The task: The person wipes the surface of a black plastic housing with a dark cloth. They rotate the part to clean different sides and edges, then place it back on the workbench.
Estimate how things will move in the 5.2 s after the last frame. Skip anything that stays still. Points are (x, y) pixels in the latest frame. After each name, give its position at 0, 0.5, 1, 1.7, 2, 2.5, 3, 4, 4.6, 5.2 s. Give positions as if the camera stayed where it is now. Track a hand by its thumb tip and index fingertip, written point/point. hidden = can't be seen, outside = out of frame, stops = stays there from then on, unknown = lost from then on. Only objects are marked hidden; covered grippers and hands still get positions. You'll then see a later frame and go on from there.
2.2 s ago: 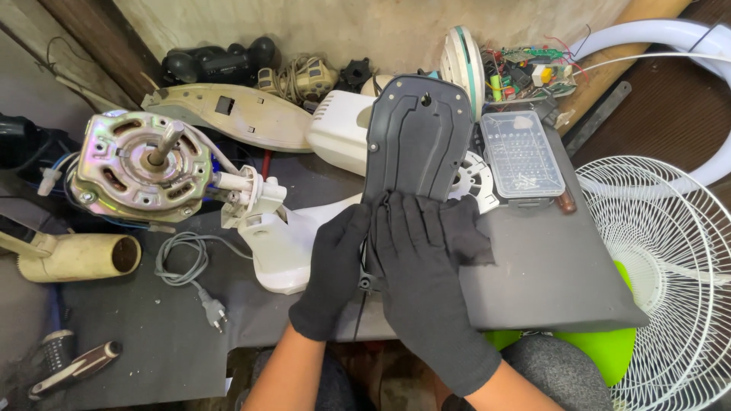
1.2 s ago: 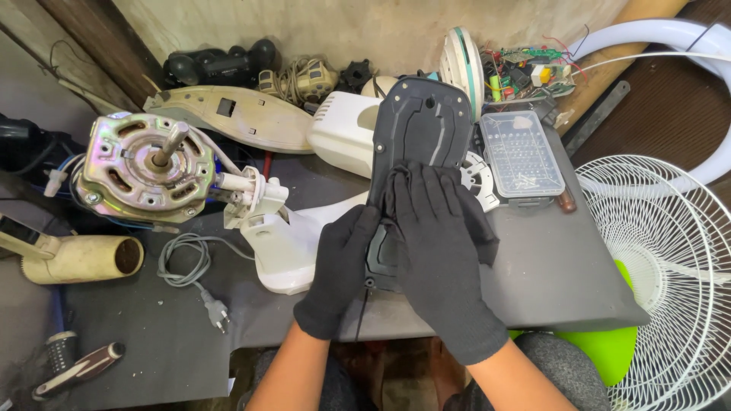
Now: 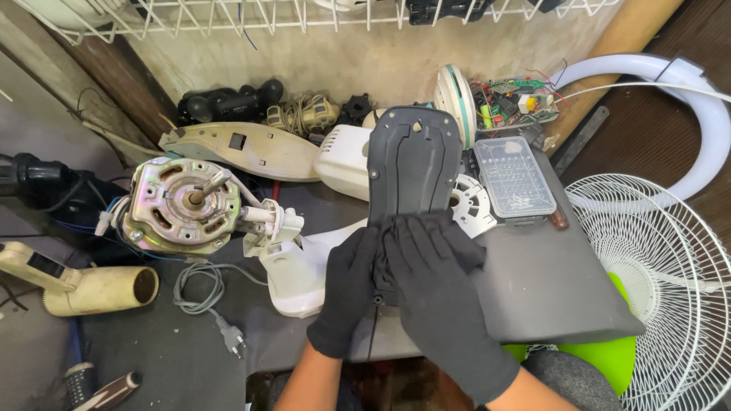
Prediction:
black plastic housing plate: (411, 200) (405, 203) (413, 206) (402, 197) (414, 203) (410, 197) (411, 197) (427, 214) (426, 218) (415, 206)
dark cloth: (451, 237) (442, 230) (398, 245) (392, 265) (410, 229) (404, 280) (424, 251) (431, 210) (445, 191) (417, 218)
left hand: (372, 233)/(375, 258) (365, 232)/(368, 261) (371, 237)/(387, 254) (365, 232)/(379, 244) (376, 238)/(368, 267) (374, 235)/(375, 258) (375, 234)/(366, 264) (393, 246)/(366, 274) (395, 247)/(370, 275) (381, 235)/(364, 266)
right hand: (399, 285)/(390, 237) (386, 287)/(379, 238) (396, 265)/(384, 240) (390, 280)/(383, 258) (418, 254)/(412, 216) (407, 289)/(392, 271) (467, 300)/(422, 263) (437, 230)/(438, 195) (453, 203)/(454, 172) (424, 244)/(422, 207)

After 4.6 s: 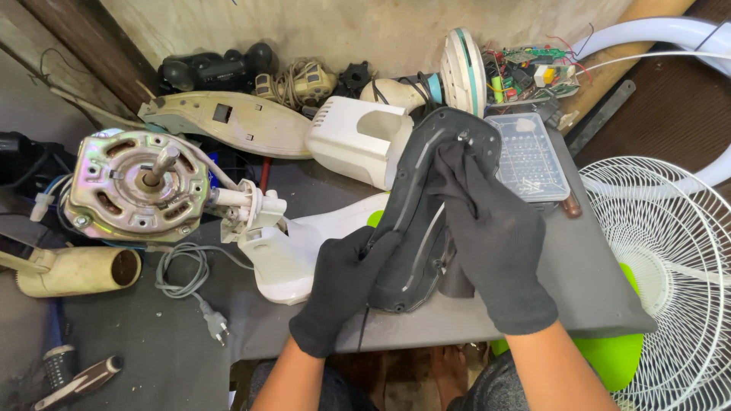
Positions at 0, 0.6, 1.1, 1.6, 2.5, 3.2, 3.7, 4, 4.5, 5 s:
black plastic housing plate: (428, 205) (417, 192) (410, 183) (419, 188) (428, 198) (431, 207) (431, 205) (429, 199) (430, 198) (423, 193)
dark cloth: (451, 177) (418, 206) (422, 214) (400, 228) (392, 251) (415, 217) (413, 215) (389, 245) stops
left hand: (394, 237)/(366, 266) (379, 223)/(359, 257) (373, 217)/(362, 251) (365, 220)/(357, 253) (361, 249)/(356, 224) (380, 238)/(368, 263) (380, 236)/(372, 262) (367, 233)/(388, 239) (363, 235)/(381, 251) (364, 232)/(372, 250)
right hand: (459, 191)/(461, 157) (426, 235)/(425, 194) (429, 234)/(419, 198) (418, 248)/(384, 218) (396, 265)/(381, 235) (421, 233)/(419, 197) (418, 234)/(416, 198) (387, 262)/(380, 228) (388, 261)/(381, 229) (393, 253)/(378, 229)

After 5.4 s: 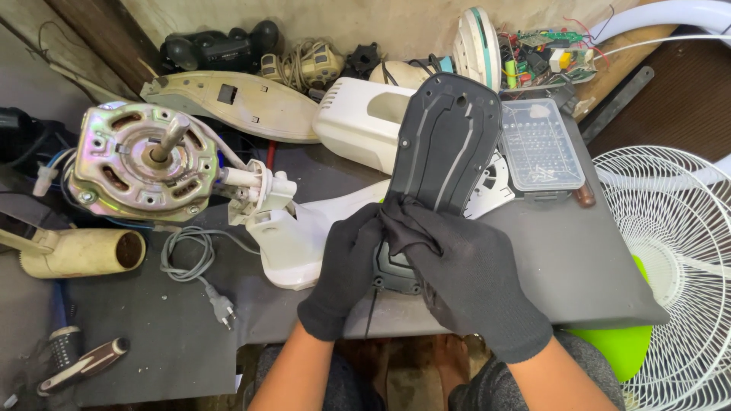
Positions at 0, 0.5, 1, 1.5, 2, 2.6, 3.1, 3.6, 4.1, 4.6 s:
black plastic housing plate: (432, 179) (436, 179) (426, 170) (430, 169) (434, 176) (434, 169) (422, 150) (376, 137) (364, 135) (373, 135)
dark cloth: (407, 226) (409, 243) (404, 241) (407, 225) (406, 231) (402, 252) (410, 257) (426, 255) (457, 234) (444, 244)
left hand: (376, 219)/(378, 240) (383, 215)/(385, 239) (377, 212)/(398, 217) (377, 205)/(387, 231) (383, 203)/(391, 231) (382, 202)/(385, 232) (394, 200)/(401, 207) (392, 199)/(389, 202) (382, 195)/(380, 178) (376, 191)/(377, 171)
right hand: (415, 235)/(405, 211) (413, 237)/(396, 229) (411, 256)/(395, 237) (426, 240)/(400, 204) (428, 253)/(406, 212) (411, 252)/(392, 235) (419, 258)/(396, 245) (438, 266)/(415, 240) (472, 249)/(456, 211) (459, 258)/(430, 229)

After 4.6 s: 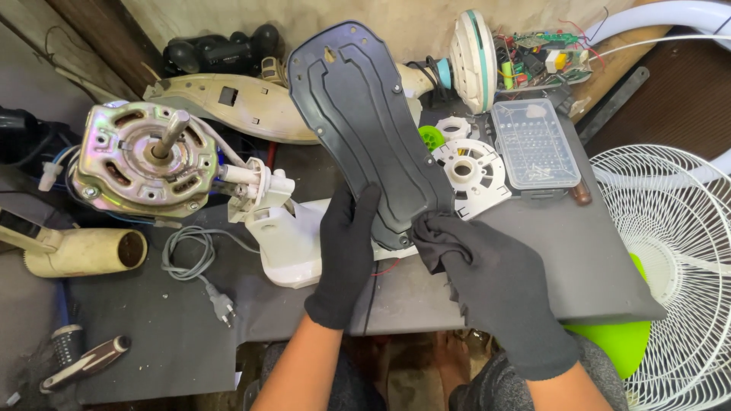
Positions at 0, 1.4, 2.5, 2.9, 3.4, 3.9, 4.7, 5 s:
black plastic housing plate: (369, 135) (406, 151) (462, 166) (433, 154) (429, 182) (422, 183) stops
dark cloth: (440, 241) (453, 233) (459, 257) (510, 229) (463, 222) (461, 218) (447, 219) (426, 228)
left hand: (372, 190)/(373, 170) (378, 195)/(388, 191) (423, 221)/(414, 200) (373, 211)/(366, 191) (395, 208)/(389, 197) (391, 198)/(381, 182) stops
right hand: (454, 254)/(426, 226) (472, 251)/(447, 210) (481, 210)/(478, 200) (539, 193)/(541, 165) (450, 231)/(453, 200) (474, 230)/(473, 197) (453, 234)/(455, 196) (426, 234)/(422, 212)

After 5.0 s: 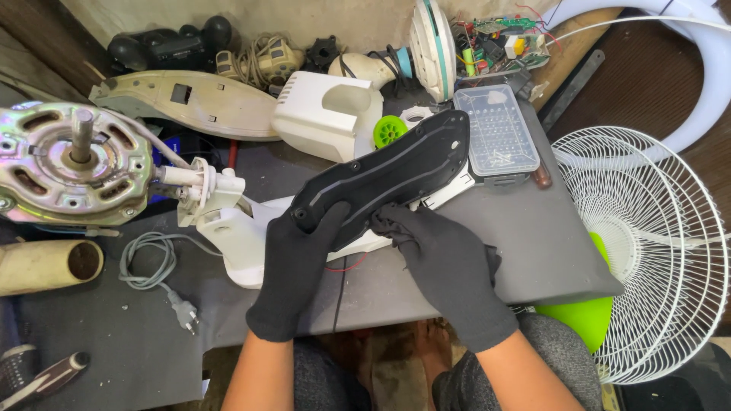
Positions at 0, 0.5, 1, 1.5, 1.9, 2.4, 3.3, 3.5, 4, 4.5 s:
black plastic housing plate: (380, 179) (382, 179) (380, 180) (384, 179) (388, 180) (389, 188) (390, 185) (393, 184) stops
dark cloth: (395, 225) (400, 224) (402, 227) (403, 233) (393, 242) (433, 226) (400, 249) (383, 260) (378, 265) (371, 284)
left hand: (349, 200)/(340, 184) (349, 198)/(343, 186) (354, 202)/(345, 187) (354, 198)/(343, 188) (349, 208)/(348, 194) (352, 219)/(352, 198) (351, 216)/(354, 187) (355, 216)/(355, 192) stops
right hand: (395, 231)/(390, 209) (395, 234)/(391, 212) (402, 235)/(396, 212) (390, 243)/(389, 214) (393, 250)/(379, 222) (446, 239)/(422, 206) (414, 260)/(390, 225) (376, 262)/(372, 235) (376, 279)/(377, 251) (366, 292)/(356, 283)

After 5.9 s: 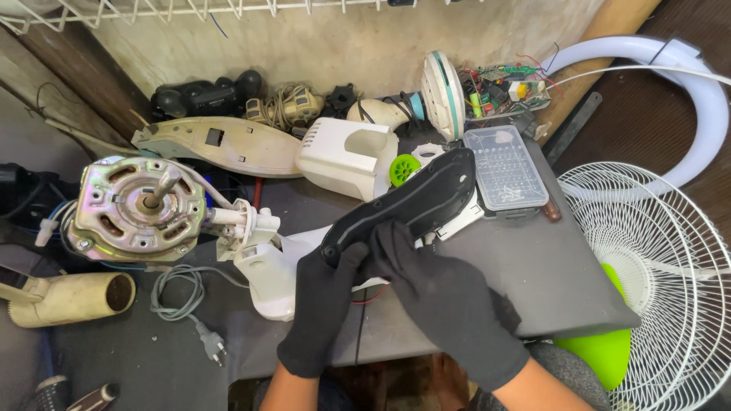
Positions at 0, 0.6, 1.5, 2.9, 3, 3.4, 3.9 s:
black plastic housing plate: (400, 211) (397, 215) (407, 227) (402, 213) stops
dark cloth: (391, 248) (395, 240) (377, 275) (407, 243) (409, 240) (401, 245) (413, 243)
left hand: (362, 244)/(366, 243) (357, 242)/(361, 259) (349, 244)/(365, 263) (320, 234)/(333, 266) (321, 234)/(346, 253) (324, 235)/(331, 267) (320, 239)/(343, 231)
right hand: (393, 267)/(387, 228) (394, 250)/(391, 219) (365, 290)/(371, 258) (422, 268)/(412, 212) (418, 265)/(415, 208) (420, 270)/(404, 213) (425, 262)/(422, 214)

